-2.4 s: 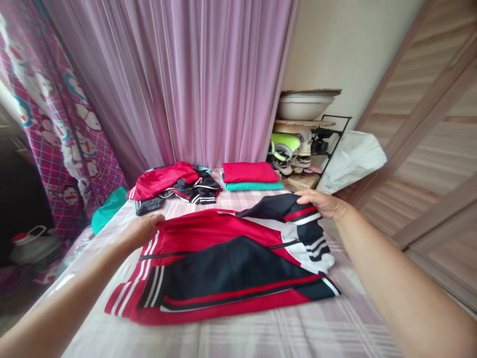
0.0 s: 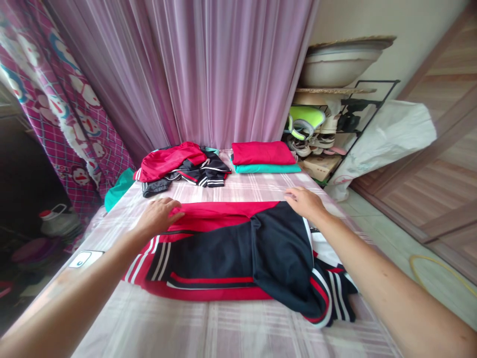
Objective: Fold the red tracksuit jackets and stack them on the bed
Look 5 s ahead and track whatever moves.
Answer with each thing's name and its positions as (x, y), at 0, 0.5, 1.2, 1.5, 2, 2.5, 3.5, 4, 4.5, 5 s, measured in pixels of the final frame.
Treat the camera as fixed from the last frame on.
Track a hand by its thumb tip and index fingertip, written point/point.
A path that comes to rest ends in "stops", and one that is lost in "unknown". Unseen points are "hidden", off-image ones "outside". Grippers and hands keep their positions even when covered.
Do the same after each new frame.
left hand: (182, 213)/(180, 209) (172, 220)/(179, 219) (172, 220)/(168, 228) (189, 213)/(185, 204) (189, 215)/(184, 206) (190, 214)/(186, 206) (189, 214)/(184, 203) (303, 303)/(296, 278) (225, 237)/(217, 235) (219, 229)/(222, 219)
right hand: (285, 198)/(282, 195) (263, 218)/(255, 218) (257, 216)/(258, 221) (259, 210)/(257, 202) (276, 204)/(279, 195) (266, 209)/(265, 198) (299, 219)/(294, 211) (299, 217)/(294, 210) stops

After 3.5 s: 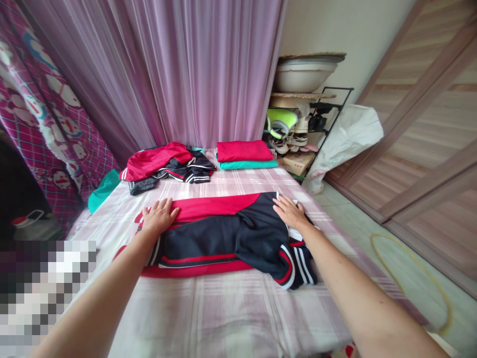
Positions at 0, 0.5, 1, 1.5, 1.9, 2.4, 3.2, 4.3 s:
left hand: (177, 208)/(172, 199) (272, 266)/(268, 251) (209, 221)/(202, 222) (205, 219)/(208, 211) (194, 205)/(191, 199) (164, 208)/(162, 206) (198, 224)/(192, 206) (212, 216)/(217, 213)
right hand: (275, 207)/(272, 201) (275, 205)/(272, 200) (279, 202)/(271, 202) (278, 203)/(272, 202) (276, 204)/(271, 202) (277, 205)/(273, 204) (266, 194)/(265, 185) (268, 197)/(261, 196)

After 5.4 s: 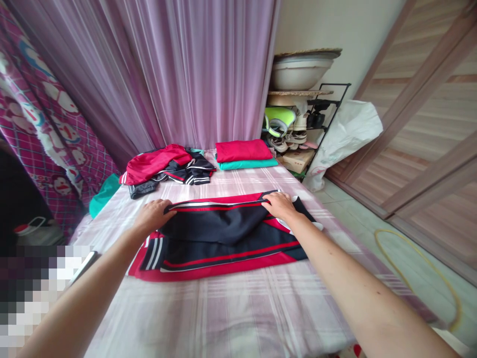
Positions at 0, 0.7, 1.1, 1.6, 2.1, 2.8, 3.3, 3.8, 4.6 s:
left hand: (175, 211)/(170, 207) (224, 223)/(218, 207) unknown
right hand: (264, 202)/(262, 200) (220, 214)/(217, 206) (263, 201)/(264, 193) (234, 212)/(235, 203) (235, 212)/(235, 203) (233, 206)/(234, 199) (266, 200)/(269, 193) (245, 205)/(246, 194) (242, 219)/(241, 210)

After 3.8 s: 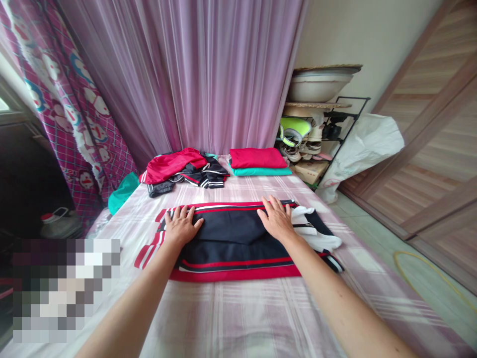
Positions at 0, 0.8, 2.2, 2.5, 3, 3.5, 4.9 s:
red and black tracksuit jacket: (234, 240) (235, 239) (242, 239) (241, 239) (244, 240) (265, 240) (236, 235)
left hand: (202, 219)/(194, 207) (202, 219)/(194, 208) (169, 225)/(158, 232) (170, 225)/(161, 232) (176, 214)/(171, 216) (238, 204)/(237, 203) (202, 238)/(193, 242)
right hand: (259, 212)/(261, 200) (256, 225)/(254, 217) (257, 226)/(255, 218) (257, 225)/(255, 218) (281, 230)/(276, 222) (286, 232)/(279, 223) (259, 182)/(254, 173)

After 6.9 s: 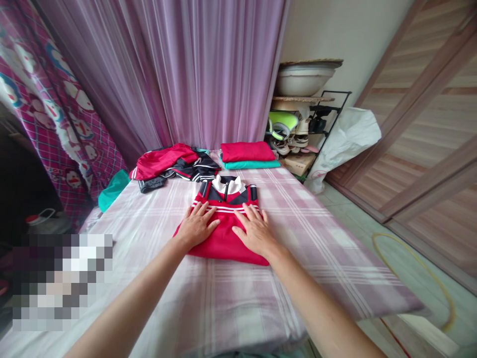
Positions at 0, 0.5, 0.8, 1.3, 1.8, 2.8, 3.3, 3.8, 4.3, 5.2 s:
red and black tracksuit jacket: (224, 222) (226, 223) (226, 225) (226, 216) (228, 207) (226, 218) (226, 219) (229, 219) (228, 220) (229, 215)
left hand: (215, 221)/(215, 207) (200, 227)/(201, 221) (187, 259)/(193, 235) (184, 235)/(182, 234) (202, 180)/(198, 186) (224, 202)/(224, 196) (213, 209)/(210, 199) (199, 215)/(199, 206) (193, 214)/(191, 210) (196, 213)/(195, 210)
right hand: (238, 224)/(237, 210) (256, 239)/(250, 227) (261, 271)/(252, 239) (269, 240)/(260, 236) (257, 186)/(260, 186) (225, 197)/(227, 194) (239, 207)/(239, 199) (247, 204)/(242, 201) (256, 203)/(256, 199) (251, 204)/(257, 201)

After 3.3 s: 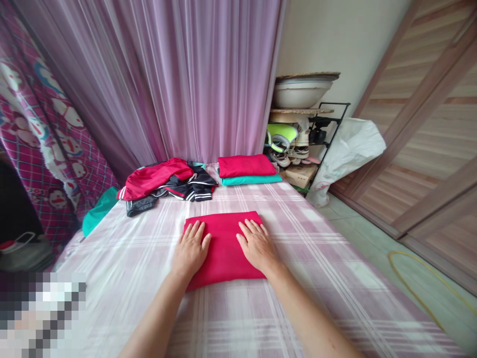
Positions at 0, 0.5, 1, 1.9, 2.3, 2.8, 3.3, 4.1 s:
left hand: (208, 235)/(205, 223) (192, 244)/(193, 231) (185, 244)/(183, 237) (188, 243)/(186, 239) (188, 239)/(184, 233) (222, 253)/(221, 236) stops
right hand: (238, 234)/(238, 222) (247, 230)/(242, 225) (258, 228)/(258, 221) (252, 230)/(259, 226) (258, 228)/(264, 223) (234, 244)/(233, 228) (208, 224)/(200, 223) (211, 209)/(205, 201)

